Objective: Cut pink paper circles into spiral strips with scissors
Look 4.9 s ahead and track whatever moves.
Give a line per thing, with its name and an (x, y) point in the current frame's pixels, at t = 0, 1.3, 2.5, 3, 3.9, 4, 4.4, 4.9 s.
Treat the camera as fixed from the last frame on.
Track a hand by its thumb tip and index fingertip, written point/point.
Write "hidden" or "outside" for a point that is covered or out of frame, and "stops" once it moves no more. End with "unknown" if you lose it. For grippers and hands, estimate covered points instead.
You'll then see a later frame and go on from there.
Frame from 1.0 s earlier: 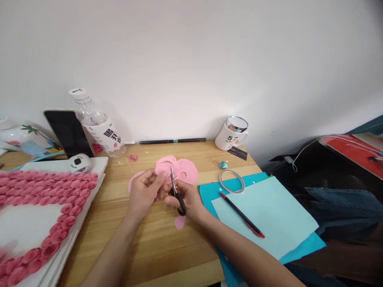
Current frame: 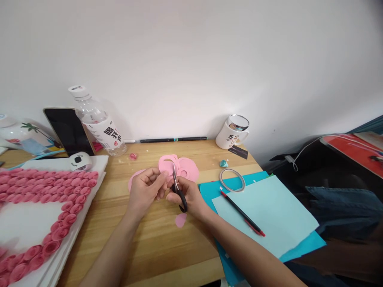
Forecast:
black-handled scissors: (178, 189) (179, 189) (177, 191) (177, 189) (168, 186) (168, 181) (184, 140) (192, 177)
pink paper spiral strip: (168, 166) (169, 165) (170, 166) (169, 167) (169, 168) (168, 168) (166, 160) (182, 172)
small pink paper scrap: hidden hidden hidden hidden (132, 163) (130, 167) (121, 184) (121, 186)
left hand: (167, 173)/(164, 184) (168, 172)/(165, 179) (172, 177)/(166, 190) (172, 177)/(166, 191) (136, 166)/(141, 172) unknown
right hand: (165, 201)/(170, 191) (166, 200)/(170, 187) (165, 204)/(170, 192) (166, 195)/(171, 193) (174, 184)/(166, 180) (171, 181)/(166, 178) (182, 144)/(180, 139) (195, 177)/(188, 173)

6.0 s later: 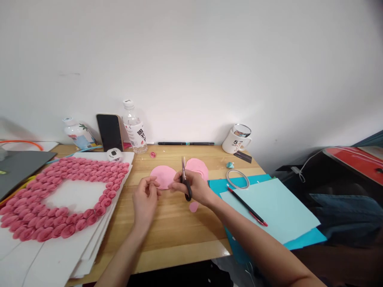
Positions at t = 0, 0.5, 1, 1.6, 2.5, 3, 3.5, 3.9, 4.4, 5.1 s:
black-handled scissors: (186, 179) (168, 183) (138, 208) (129, 208) (132, 200) (134, 197) (179, 197) (258, 155) (190, 181) (266, 119)
white paper sheet: hidden hidden hidden hidden hidden (128, 179) (142, 222) (209, 179) (178, 247) (233, 165)
left hand: (156, 183)/(156, 179) (146, 202)/(151, 198) (107, 213)/(105, 217) (103, 219)/(97, 220) (105, 212)/(96, 217) (104, 213)/(99, 218) (101, 216)/(99, 222) (105, 219)/(105, 224) (117, 212)/(117, 203) (212, 258)/(219, 228)
right hand: (173, 186)/(176, 181) (154, 190)/(161, 182) (114, 230)/(131, 203) (109, 216)/(126, 203) unknown

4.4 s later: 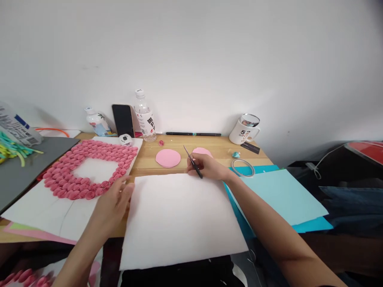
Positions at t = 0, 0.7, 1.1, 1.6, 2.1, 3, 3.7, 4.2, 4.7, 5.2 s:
black-handled scissors: (193, 163) (270, 103) (181, 153) (191, 184) (189, 170) (181, 152) (187, 148) (196, 145) (198, 151) (186, 154)
pink paper circle: (168, 158) (168, 158) (168, 158) (168, 158) (168, 158) (172, 158) (176, 152) stops
white paper sheet: (181, 219) (234, 149) (173, 200) (165, 218) (168, 208) (164, 199) stops
left hand: (130, 185)/(130, 180) (211, 229)/(219, 205) (172, 201)/(177, 193) (158, 185)/(156, 183) (150, 140)/(151, 136) (162, 148)/(164, 147) (167, 145)/(167, 146) (176, 151)/(172, 146) (180, 155)/(175, 148) (164, 142)/(165, 138)
right hand: (190, 174)/(192, 168) (249, 115)/(260, 108) (180, 159)/(178, 156) (182, 190)/(185, 184) (180, 174)/(185, 172) (180, 157)/(179, 153) (186, 152)/(185, 148) (197, 152)/(194, 145) (201, 158)/(197, 150) (187, 160)/(186, 151)

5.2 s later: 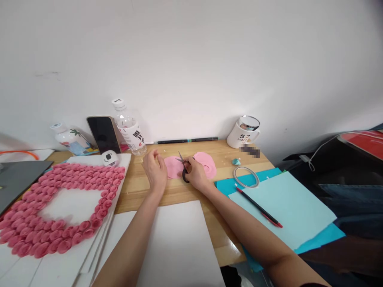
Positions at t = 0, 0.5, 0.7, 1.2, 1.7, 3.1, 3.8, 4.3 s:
black-handled scissors: (184, 167) (184, 161) (187, 159) (195, 157) (191, 170) (187, 173) (188, 177) (188, 176)
pink paper circle: (173, 167) (173, 167) (172, 166) (173, 160) (155, 153) (166, 156) (170, 158) (169, 160)
left hand: (158, 159)/(157, 153) (161, 166)/(161, 159) (159, 164)/(158, 158) (176, 165)/(172, 166) (160, 158)/(159, 160) (171, 162)/(174, 176) (178, 164)/(178, 179) (179, 165)/(177, 177)
right hand: (185, 174)/(183, 164) (186, 166)/(182, 160) (184, 162)/(185, 160) (184, 160)/(191, 159) (181, 174)/(182, 167) (178, 185)/(180, 173) (180, 183)/(182, 178) (179, 182)/(183, 178)

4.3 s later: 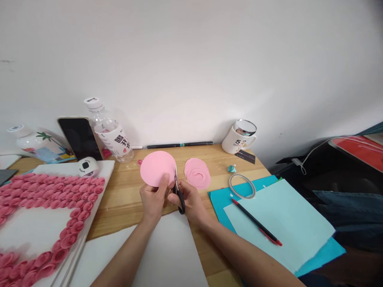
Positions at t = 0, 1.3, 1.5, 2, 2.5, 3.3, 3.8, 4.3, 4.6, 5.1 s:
left hand: (169, 176)/(167, 189) (171, 177)/(170, 185) (170, 176)/(166, 192) (174, 177)/(171, 185) (174, 178)/(173, 186) (171, 175)/(167, 189) (175, 178)/(170, 192) (173, 178)/(167, 191) (172, 176)/(166, 188) (176, 179)/(171, 190)
right hand: (167, 199)/(172, 192) (169, 197)/(175, 188) (168, 197)/(175, 188) (168, 195)/(176, 185) (168, 196)/(176, 186) (166, 198)/(174, 190) (168, 197)/(176, 184) (169, 196)/(177, 188) (168, 197)/(177, 190) (169, 195)/(178, 182)

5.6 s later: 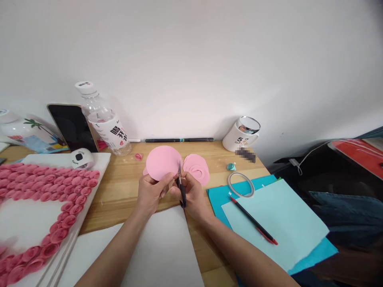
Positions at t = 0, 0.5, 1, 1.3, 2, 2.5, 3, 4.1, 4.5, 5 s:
black-handled scissors: (181, 184) (181, 183) (176, 186) (179, 185) (179, 185) (178, 185) (173, 181) (167, 179) (156, 163) (162, 160)
pink paper circle: (164, 163) (164, 161) (158, 164) (162, 165) (162, 163) (161, 160) (125, 161) (120, 161) (117, 161) (122, 163)
left hand: (174, 175)/(169, 183) (171, 173)/(164, 184) (169, 171)/(162, 186) (172, 174)/(163, 187) (171, 173)/(163, 187) (166, 168)/(163, 179) (135, 163)/(139, 165) (129, 164)/(134, 164) (128, 164)/(133, 164) (131, 165)/(137, 165)
right hand: (168, 191)/(175, 181) (169, 189)/(176, 183) (163, 195)/(171, 187) (166, 193)/(175, 180) (166, 193)/(175, 185) (165, 192)/(174, 185) (176, 187)/(171, 176) (176, 182)/(170, 180) (158, 171)/(154, 160) (157, 169)/(161, 160)

